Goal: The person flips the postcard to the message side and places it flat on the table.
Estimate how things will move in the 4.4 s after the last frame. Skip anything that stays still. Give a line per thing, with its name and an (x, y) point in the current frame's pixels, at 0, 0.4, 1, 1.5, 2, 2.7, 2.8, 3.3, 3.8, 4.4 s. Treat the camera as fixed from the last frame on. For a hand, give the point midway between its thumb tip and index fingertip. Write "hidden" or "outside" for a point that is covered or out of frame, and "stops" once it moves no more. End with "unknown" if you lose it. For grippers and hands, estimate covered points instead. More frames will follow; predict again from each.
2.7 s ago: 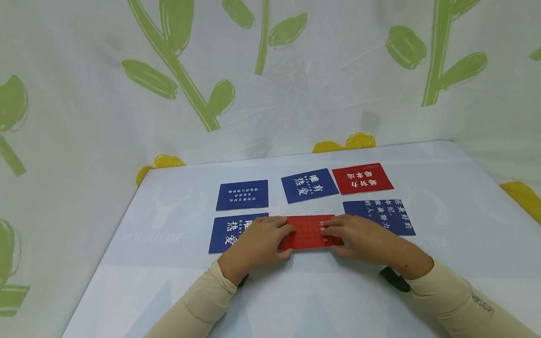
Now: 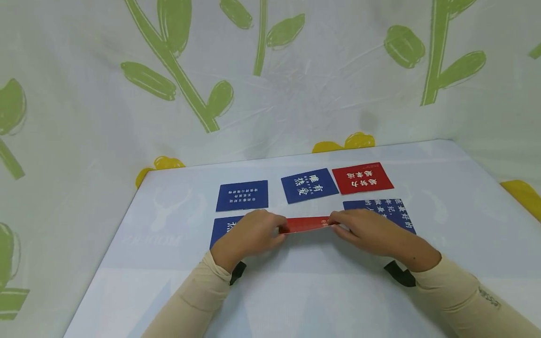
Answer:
left hand: (286, 236) (286, 230) (287, 219) (287, 213) (284, 208) (285, 208) (285, 208) (287, 214) (290, 217) (293, 229)
right hand: (329, 232) (329, 226) (333, 220) (335, 218) (333, 214) (333, 209) (332, 211) (327, 220) (326, 224) (325, 232)

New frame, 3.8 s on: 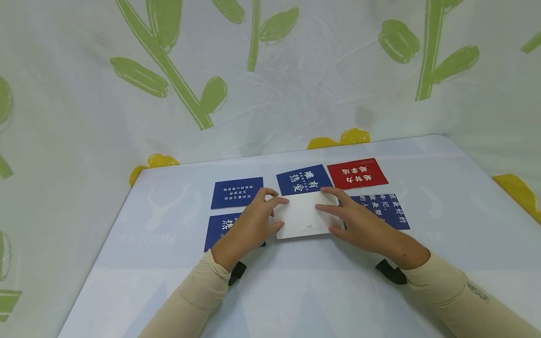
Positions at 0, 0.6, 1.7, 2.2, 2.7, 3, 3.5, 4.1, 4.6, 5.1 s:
left hand: (285, 215) (289, 226) (287, 234) (287, 234) (287, 233) (287, 234) (287, 234) (287, 234) (288, 233) (328, 224)
right hand: (321, 220) (319, 229) (321, 235) (321, 235) (333, 230) (346, 226) (363, 223) stops

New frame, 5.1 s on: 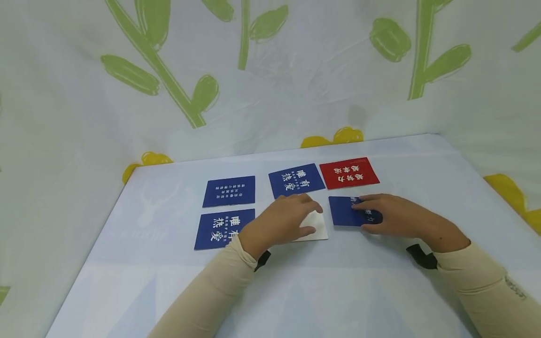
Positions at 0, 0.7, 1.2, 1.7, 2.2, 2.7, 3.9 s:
left hand: (317, 223) (337, 224) (336, 220) (337, 219) (338, 215) (340, 211) (345, 206)
right hand: (356, 223) (356, 222) (358, 221) (369, 220) (372, 217) (376, 211) (374, 202)

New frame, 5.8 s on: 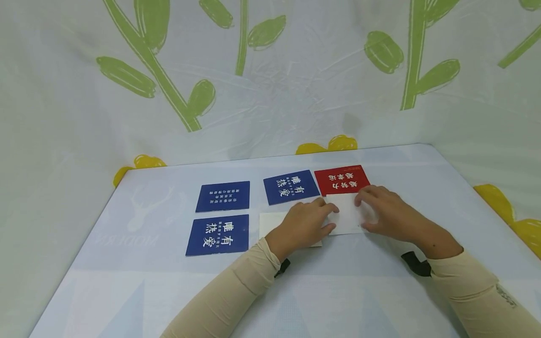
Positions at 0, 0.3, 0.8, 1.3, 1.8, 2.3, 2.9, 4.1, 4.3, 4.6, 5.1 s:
left hand: (336, 222) (335, 225) (333, 228) (333, 231) (335, 230) (332, 234) (257, 253) (213, 242) stops
right hand: (358, 220) (357, 224) (356, 230) (354, 232) (348, 235) (346, 234) (340, 235) (263, 236) (254, 239) (245, 242) (241, 246)

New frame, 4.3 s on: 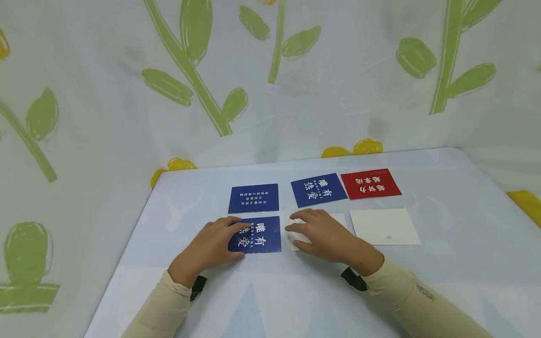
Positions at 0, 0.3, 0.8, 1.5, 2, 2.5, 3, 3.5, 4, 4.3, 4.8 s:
left hand: (246, 243) (246, 245) (246, 244) (247, 246) (247, 244) (247, 239) (234, 240) (231, 236) (232, 233) stops
right hand: (288, 240) (279, 242) (274, 246) (275, 252) (274, 249) (274, 243) (275, 239) (275, 235) (277, 234) stops

